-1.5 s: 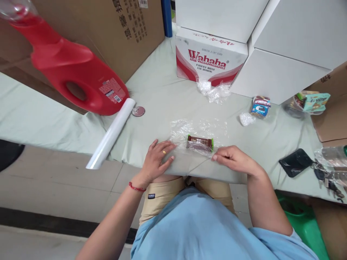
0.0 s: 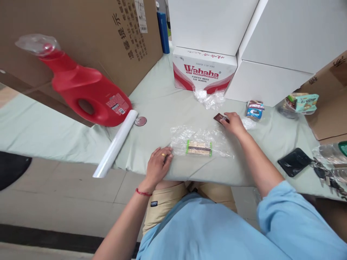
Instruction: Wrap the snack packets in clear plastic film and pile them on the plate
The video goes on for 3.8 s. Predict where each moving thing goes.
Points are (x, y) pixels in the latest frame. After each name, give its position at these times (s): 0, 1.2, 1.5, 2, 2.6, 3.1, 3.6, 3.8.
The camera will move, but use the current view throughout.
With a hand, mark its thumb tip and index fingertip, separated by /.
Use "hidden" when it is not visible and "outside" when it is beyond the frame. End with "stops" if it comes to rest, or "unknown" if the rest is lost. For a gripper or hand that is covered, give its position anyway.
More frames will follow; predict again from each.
green and yellow snack packet: (198, 148) (198, 148) (199, 144) (200, 143) (201, 143) (203, 142) (192, 143) (189, 142)
clear plastic film sheet: (200, 142) (197, 139) (191, 140) (198, 144) (202, 144) (208, 144) (193, 142) (189, 142)
left hand: (171, 154)/(172, 156) (192, 153)/(198, 145) (192, 153)/(198, 145) (166, 142)/(167, 138) (187, 144)/(187, 143) (203, 155)/(205, 144) (200, 157)/(203, 150) (191, 162)/(199, 160)
right hand: (222, 120)/(223, 115) (194, 131)/(193, 121) (197, 138)/(192, 139) (200, 152)/(190, 151) (199, 153)/(191, 153) (222, 141)/(221, 134) (198, 138)/(196, 139) (188, 143)/(190, 144)

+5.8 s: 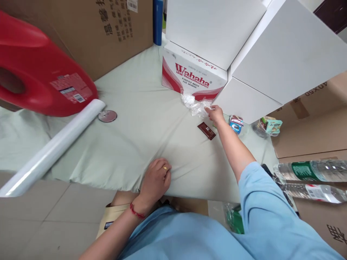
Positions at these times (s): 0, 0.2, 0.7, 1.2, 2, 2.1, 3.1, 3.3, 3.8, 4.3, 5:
clear plastic film sheet: hidden (197, 111) (172, 153) (179, 148) (178, 150) (179, 150) (171, 158) (162, 158) (160, 154) (158, 158) (175, 159)
left hand: (167, 171)/(172, 172) (166, 169)/(172, 169) (151, 155)/(159, 146) (163, 161)/(159, 157) (140, 155)/(128, 153) (139, 154)/(127, 154) (150, 156)/(154, 149) (134, 156)/(139, 149) (128, 166)/(122, 152) unknown

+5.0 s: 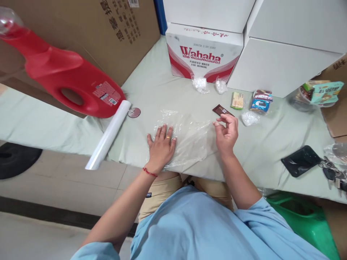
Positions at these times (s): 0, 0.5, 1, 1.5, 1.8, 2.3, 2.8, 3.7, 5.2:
brown snack packet: (222, 111) (222, 111) (222, 111) (217, 113) (217, 112) (169, 139) (172, 147) stops
clear plastic film sheet: (185, 140) (185, 141) (180, 140) (176, 144) (176, 144) (176, 144) (176, 144) (180, 147) (181, 137)
left hand: (174, 138)/(172, 127) (171, 136)/(168, 126) (170, 143)/(169, 131) (171, 144)/(170, 132) (170, 144)/(169, 131) (168, 142)/(168, 130) (168, 144)/(166, 131) (162, 167)/(172, 162) (166, 154)/(169, 144)
right hand: (216, 122)/(220, 115) (206, 125)/(208, 120) (211, 130)/(212, 126) (222, 119)/(223, 112) (222, 117)/(225, 112) (185, 143)/(182, 136) (193, 174)/(188, 162) (206, 154)/(201, 154) (218, 141)/(224, 131)

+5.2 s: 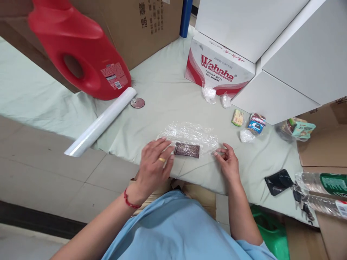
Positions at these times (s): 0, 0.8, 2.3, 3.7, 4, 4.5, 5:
brown snack packet: (187, 150) (187, 150) (189, 152) (172, 147) (174, 152) (188, 146) (186, 157)
clear plastic film sheet: (190, 142) (190, 141) (189, 145) (174, 146) (175, 151) (188, 146) (186, 158)
left hand: (170, 155)/(176, 146) (184, 153)/(190, 141) (189, 148)/(171, 126) (180, 167)/(187, 162) (162, 170)/(168, 170) (161, 163)/(164, 155) (177, 162)/(180, 156)
right hand: (217, 152)/(223, 144) (218, 133)/(218, 130) (190, 158)/(181, 152) (177, 146)/(173, 145) (167, 156)/(174, 144) (187, 148)/(183, 142) (195, 154)/(190, 149)

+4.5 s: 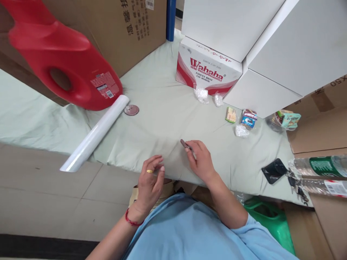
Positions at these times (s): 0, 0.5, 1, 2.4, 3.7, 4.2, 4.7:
brown snack packet: (187, 147) (186, 159) (217, 113) stops
clear plastic film sheet: (187, 147) (186, 159) (217, 113) stops
clear plastic film sheet: (242, 131) (242, 131) hidden (206, 137) (205, 144) (200, 142) (199, 140)
left hand: (163, 168)/(164, 159) (178, 164)/(180, 158) (170, 163)/(177, 158) (192, 143)/(191, 144) (200, 152)/(193, 142) (186, 141)/(187, 145) (178, 137)/(175, 142)
right hand: (186, 150)/(182, 145) (195, 154)/(189, 150) (220, 111)/(219, 110) (209, 136)/(209, 141) (212, 135)/(211, 137) (217, 132)/(211, 135) (209, 140)/(206, 140)

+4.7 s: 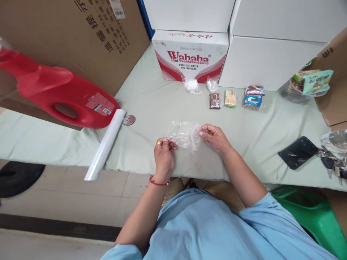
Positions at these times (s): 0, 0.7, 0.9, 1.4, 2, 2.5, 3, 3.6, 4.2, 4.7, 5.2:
clear plastic film sheet: (185, 135) (187, 130) (188, 132) (201, 152) (210, 162) (191, 150) (194, 151) (194, 142) stops
left hand: (167, 136)/(168, 142) (156, 140)/(154, 143) (157, 140)/(155, 143) (164, 135)/(160, 133) (197, 145)/(202, 139) (157, 166)/(164, 167) (177, 138)/(181, 131) (177, 132)/(175, 121) stops
right hand: (198, 133)/(198, 133) (216, 119)/(218, 120) (226, 128)/(223, 129) (229, 190)/(214, 182) (215, 149)/(218, 143) (206, 124)/(211, 125) (200, 123)/(204, 120) (223, 116)/(223, 115) (233, 140)/(232, 130) (211, 151)/(206, 143) (181, 132)/(179, 122)

